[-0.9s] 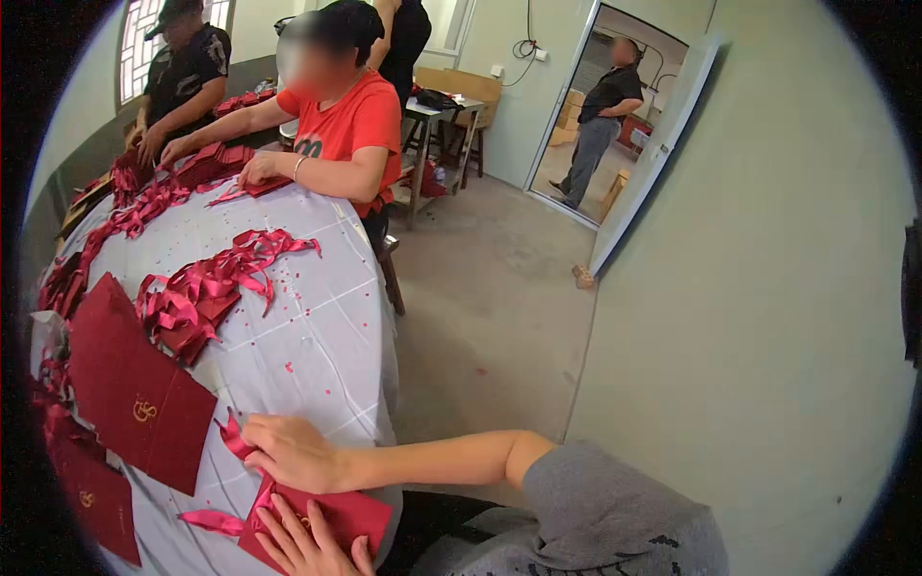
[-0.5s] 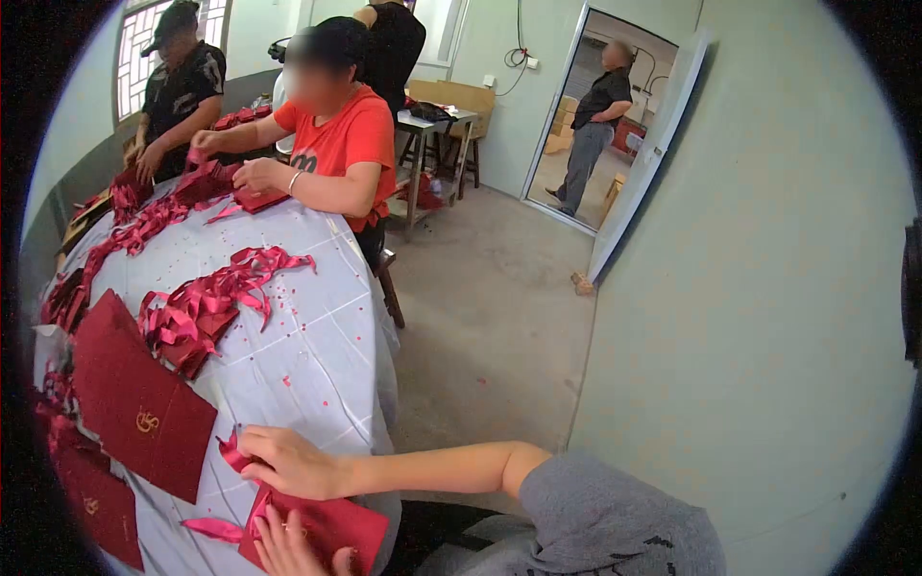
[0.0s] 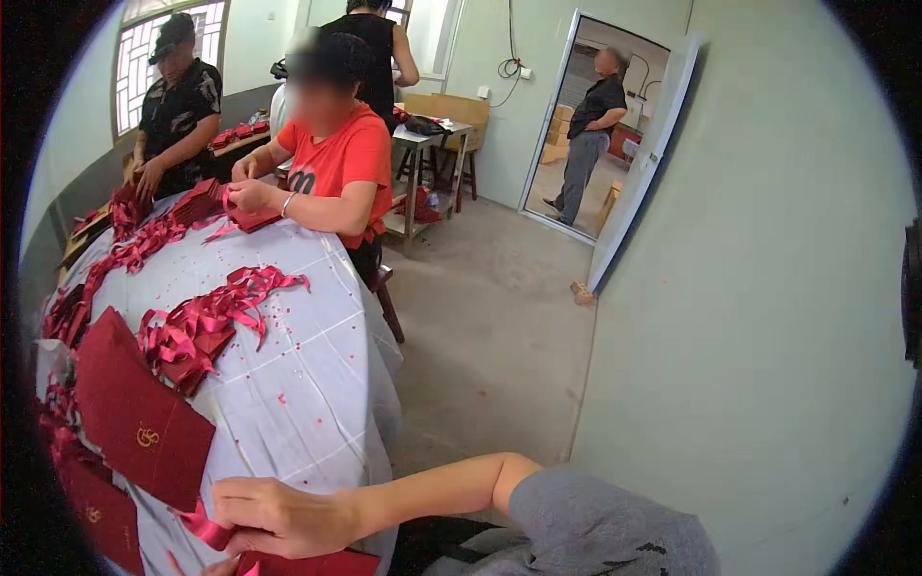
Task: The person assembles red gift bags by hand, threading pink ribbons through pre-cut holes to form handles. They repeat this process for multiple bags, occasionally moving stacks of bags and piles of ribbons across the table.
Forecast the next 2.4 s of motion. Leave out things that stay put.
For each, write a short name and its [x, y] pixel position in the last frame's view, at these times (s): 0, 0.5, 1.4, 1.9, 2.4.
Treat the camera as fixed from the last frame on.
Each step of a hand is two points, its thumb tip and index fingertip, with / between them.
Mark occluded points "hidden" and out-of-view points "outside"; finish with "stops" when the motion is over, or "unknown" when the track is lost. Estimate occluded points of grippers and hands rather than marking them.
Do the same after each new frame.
red gift bag with pink ribbon handles: [305, 566] outside [114, 529] stops
left hand: outside/[233, 561] outside unknown
right hand: [237, 549]/[240, 526] [202, 569]/[199, 548] [161, 475]/[153, 475] [195, 365]/[182, 357] [197, 349]/[193, 345]

